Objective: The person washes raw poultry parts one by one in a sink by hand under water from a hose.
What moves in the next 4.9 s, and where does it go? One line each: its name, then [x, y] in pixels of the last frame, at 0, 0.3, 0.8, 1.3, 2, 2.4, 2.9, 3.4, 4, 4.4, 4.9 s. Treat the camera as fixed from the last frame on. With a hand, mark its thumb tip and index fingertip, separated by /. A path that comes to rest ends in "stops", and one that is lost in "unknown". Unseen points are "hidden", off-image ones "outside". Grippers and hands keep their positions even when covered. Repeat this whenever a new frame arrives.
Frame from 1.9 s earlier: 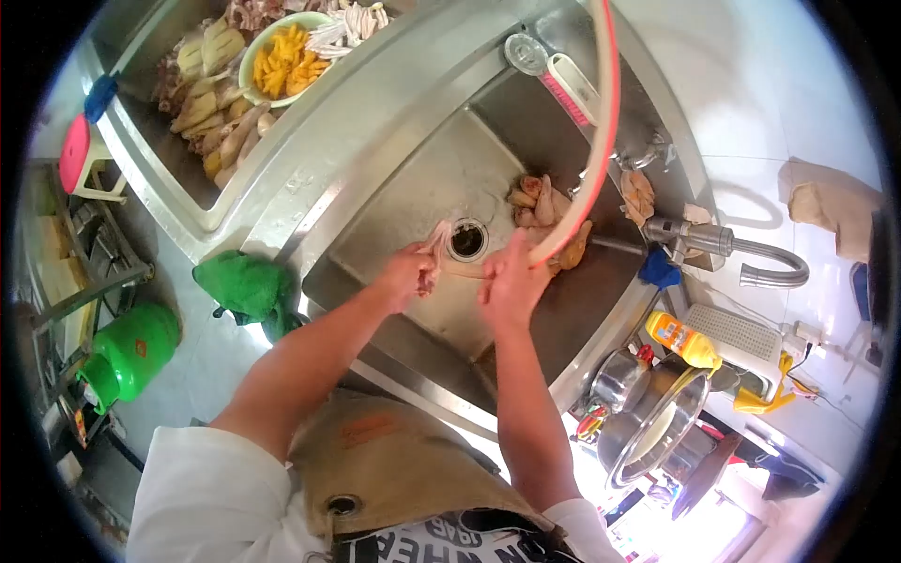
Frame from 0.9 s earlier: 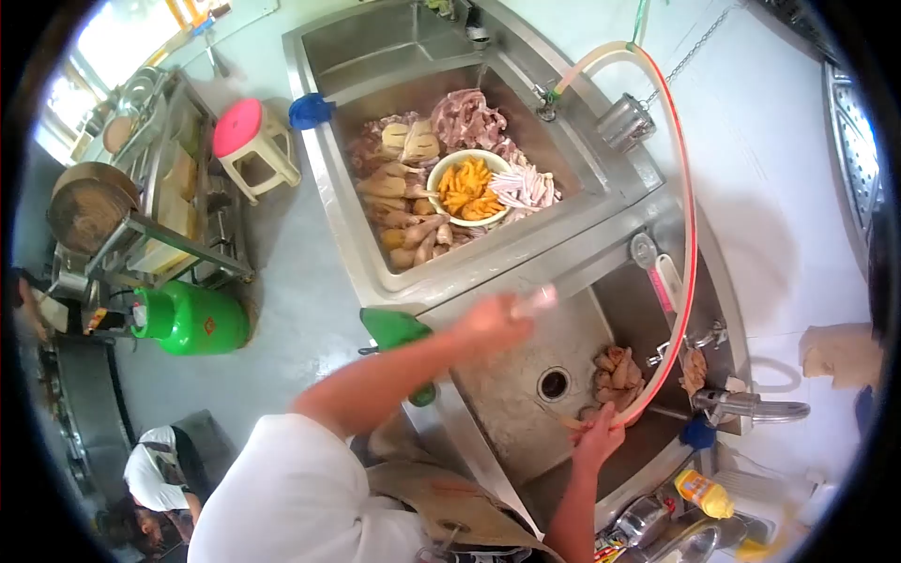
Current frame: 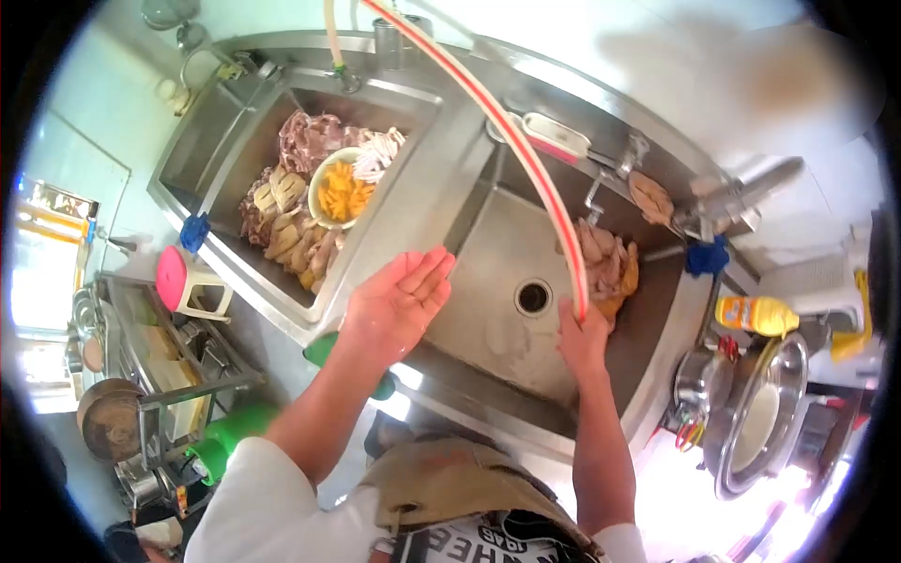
translucent hose with red stripe: [510, 129] [509, 156] [513, 201] [516, 175] [516, 200] [572, 183] [531, 160] [543, 161] [544, 170] [546, 170] [551, 179]
duck head with orange bill: [608, 308] [608, 308] [613, 300] [512, 309] [455, 339] [512, 298] [511, 297] [497, 296] [488, 294] [496, 286] [486, 287]
left hand: [400, 264]/[417, 256] [485, 327]/[489, 327] [610, 322]/[614, 312] [536, 320]/[534, 319] [450, 350]/[447, 333] [521, 307]/[521, 306] [516, 315]/[520, 309] [506, 306]/[510, 303] [497, 301]/[502, 302] [507, 305]/[508, 301] [497, 306]/[499, 293]
right hand: [564, 302]/[566, 321] [554, 319]/[550, 325] [592, 296]/[601, 300] [581, 295]/[586, 302] [524, 305]/[523, 322] [554, 276]/[549, 299] [521, 290]/[525, 312] [519, 284]/[524, 309] [524, 281]/[526, 307] [516, 279]/[522, 305] [519, 273]/[525, 306]

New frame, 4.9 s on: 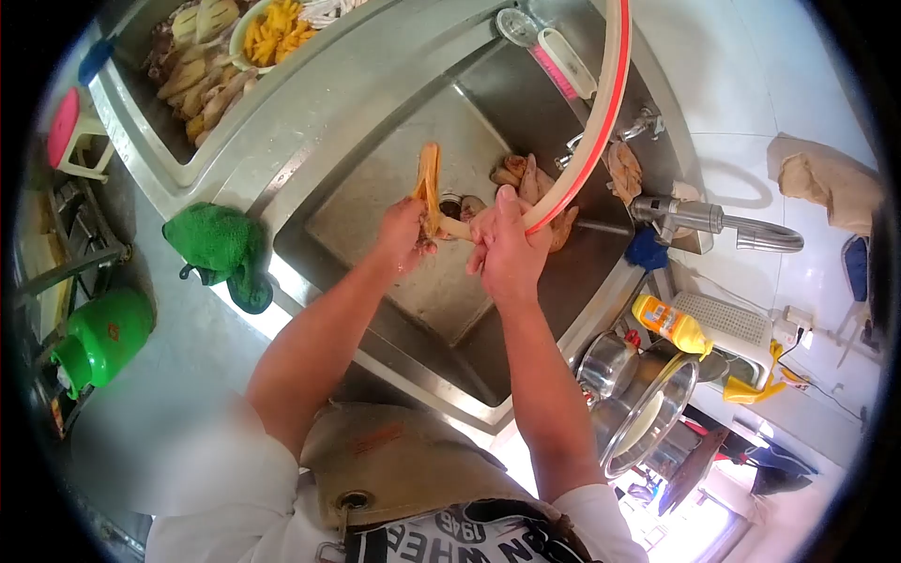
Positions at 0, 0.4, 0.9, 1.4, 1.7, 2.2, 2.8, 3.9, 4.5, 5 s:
translucent hose with red stripe: [608, 101] [595, 113] [604, 134] [621, 127] [635, 108] [615, 122] [604, 126] [609, 106] [616, 103] [584, 105]
duck head with orange bill: [428, 190] [440, 186] [453, 188] [427, 191] [431, 188] [437, 180] [442, 184] [453, 196] [436, 198] [448, 197]
left hand: [431, 217]/[435, 202] [437, 218]/[440, 200] [444, 210]/[448, 211] [430, 211]/[442, 187] [451, 220]/[444, 203] [446, 196]/[438, 174] [422, 204]/[438, 197] [436, 212]/[447, 203] [441, 222]/[442, 205] [455, 228]/[450, 213]
right hand: [510, 189]/[498, 234] [497, 192]/[489, 232] [514, 192]/[502, 233] [531, 186]/[519, 231] [536, 182]/[521, 229] [521, 181]/[504, 223] [510, 189]/[499, 229] [510, 197]/[496, 235] [501, 202]/[490, 235] [499, 177]/[489, 217]

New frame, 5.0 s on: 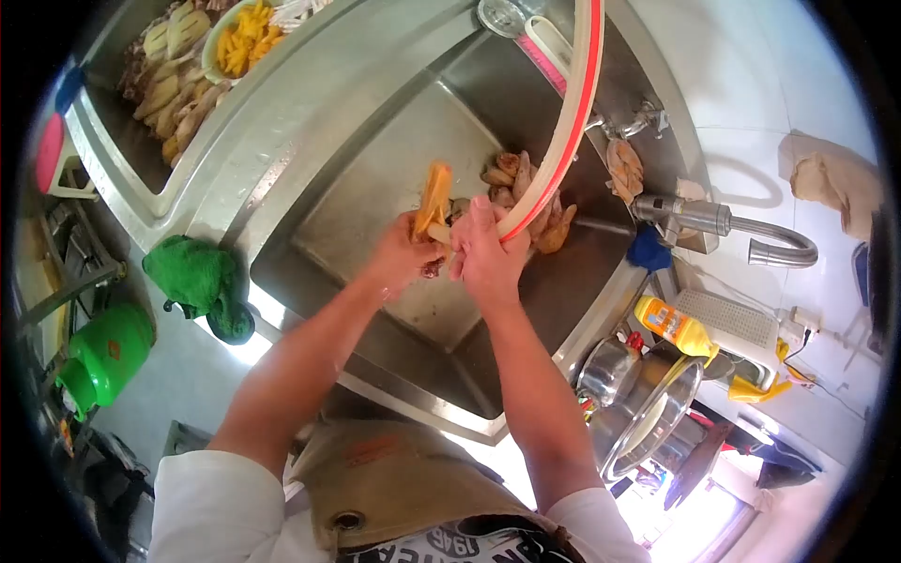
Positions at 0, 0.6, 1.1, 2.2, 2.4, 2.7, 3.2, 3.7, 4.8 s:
translucent hose with red stripe: [577, 106] [565, 115] [582, 124] [548, 92] [543, 97] [512, 112] [458, 49] [635, 118] outside
duck head with orange bill: [432, 208] [428, 218] [420, 224] [422, 218] [422, 215] [428, 221] [443, 222] [455, 222] [178, 101]
left hand: [440, 243]/[435, 226] [423, 244]/[427, 243] [430, 242]/[426, 234] [423, 245]/[425, 236] [424, 247]/[417, 221] [423, 248]/[417, 227] [426, 239]/[426, 234] [447, 227]/[456, 232] [175, 120]/[157, 114]
right hand: [480, 195]/[471, 239] [484, 201]/[474, 239] [514, 196]/[502, 223] [472, 199]/[459, 223] [469, 201]/[460, 231] [461, 208]/[450, 225] [451, 232]/[446, 236] [555, 202]/[539, 245] [525, 214]/[512, 241]

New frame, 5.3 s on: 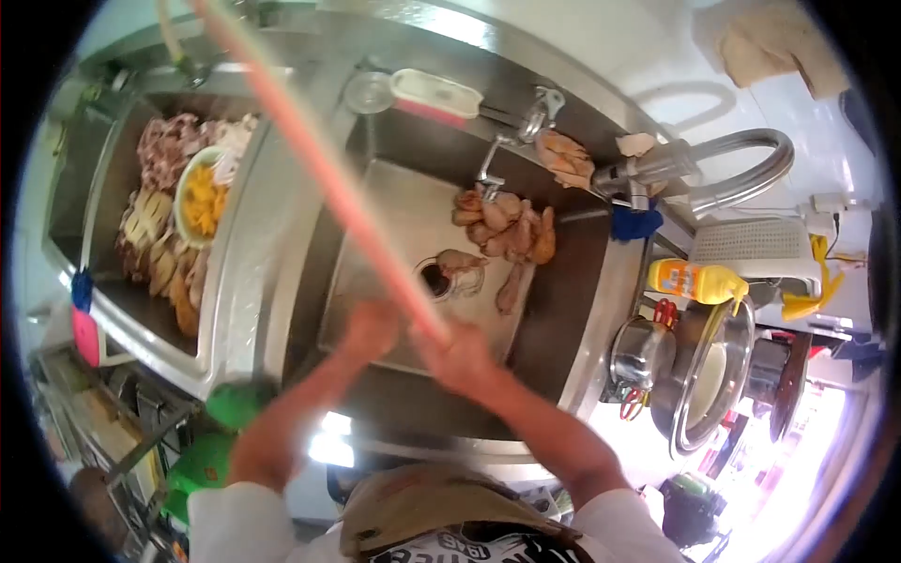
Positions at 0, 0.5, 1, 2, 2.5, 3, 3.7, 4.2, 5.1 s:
translucent hose with red stripe: [321, 162] [372, 192] [415, 152] [433, 135] [440, 158] [438, 192] [449, 176] [452, 183] [463, 192]
duck head with pink bill: [459, 262] [442, 273] [420, 289] [414, 289] [397, 283] [409, 275] [425, 288] [429, 289] [434, 286]
left hand: [395, 316]/[388, 317] [466, 263]/[460, 260] [415, 308]/[413, 287] [396, 304]/[407, 301] [411, 303]/[409, 299] [409, 301]/[413, 304] [420, 317]/[421, 316] [420, 315]/[413, 299] [420, 309]/[423, 298]
right hand: [421, 334]/[428, 337] [489, 298]/[497, 299] [417, 296]/[425, 319] [413, 283]/[423, 311] [419, 288]/[431, 320] [405, 295]/[418, 322] [427, 274]/[434, 304] [430, 274]/[437, 302] [434, 278]/[443, 311]

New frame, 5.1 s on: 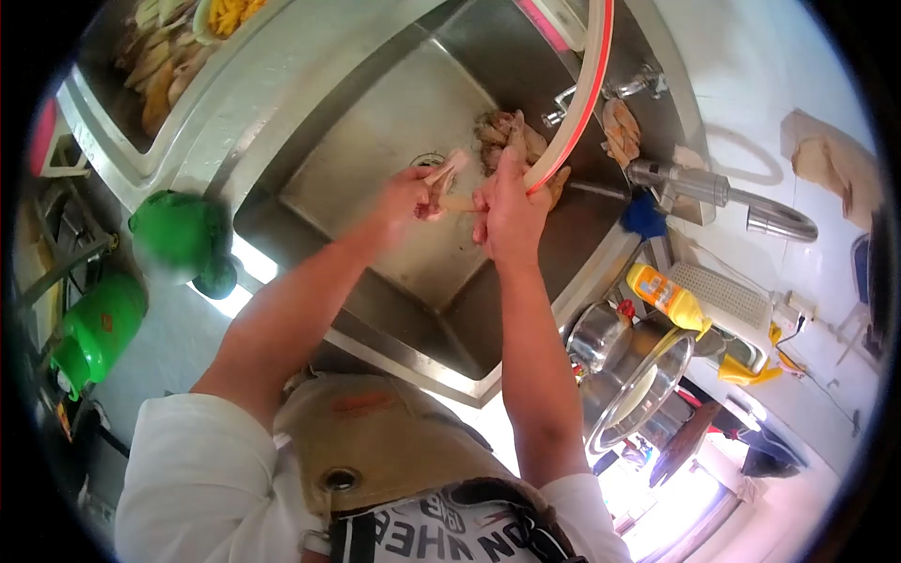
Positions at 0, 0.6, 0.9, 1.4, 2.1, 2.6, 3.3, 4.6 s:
translucent hose with red stripe: [590, 91] [635, 52] outside outside [535, 42] [462, 31] [594, 58] [585, 41]
duck head with pink bill: [442, 179] [468, 187] [463, 180] [168, 39] hidden hidden hidden hidden
duck head with yellow bill: hidden hidden hidden hidden hidden [498, 138] [447, 168] [417, 158]
left hand: [433, 189]/[438, 181] [484, 211]/[484, 202] [463, 186]/[465, 192] [170, 71]/[178, 42] [471, 209]/[464, 207] [508, 143]/[506, 134] [443, 185]/[448, 185] [425, 178]/[430, 176]
right hand: [509, 151]/[495, 190] [536, 165]/[510, 201] [499, 158]/[489, 194] [531, 155]/[517, 189] [502, 163]/[499, 181] [524, 175]/[527, 185] [514, 157]/[500, 196] [489, 146]/[475, 186]

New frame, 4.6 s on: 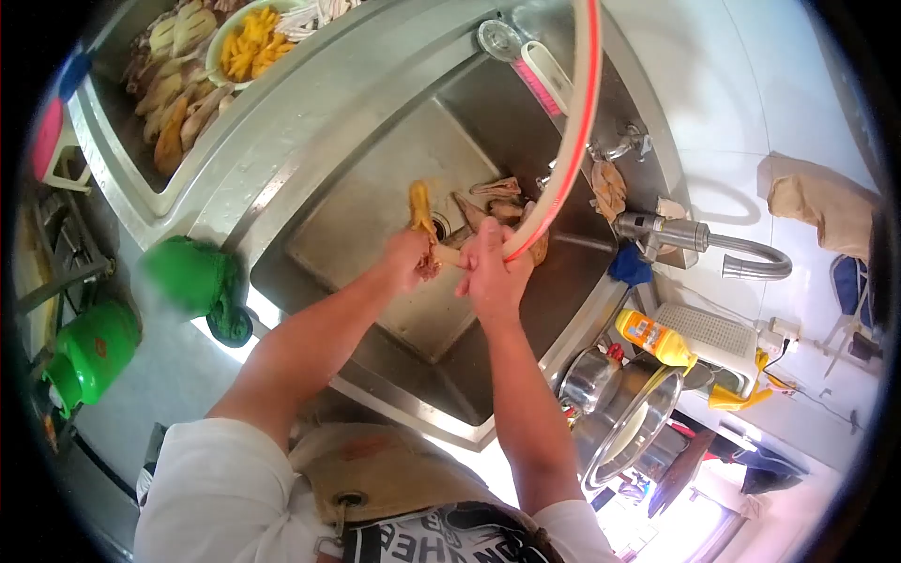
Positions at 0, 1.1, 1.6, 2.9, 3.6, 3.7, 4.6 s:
translucent hose with red stripe: [581, 120] [599, 126] [599, 129] [584, 140] [621, 112] [595, 114] [632, 111]
duck head with yellow bill: [421, 220] [439, 207] [431, 202] [438, 209] [436, 201] [441, 204] [441, 191]
left hand: [428, 239]/[432, 237] [442, 236]/[448, 223] [448, 235]/[443, 228] [455, 236]/[456, 230] [444, 224]/[446, 213] [451, 229]/[453, 221] [448, 205]/[450, 205]
right hand: [494, 220]/[481, 254] [507, 207]/[493, 244] [508, 210]/[495, 243] [517, 201]/[505, 225] [516, 204]/[503, 236] [498, 211]/[486, 243] [527, 192]/[511, 223]

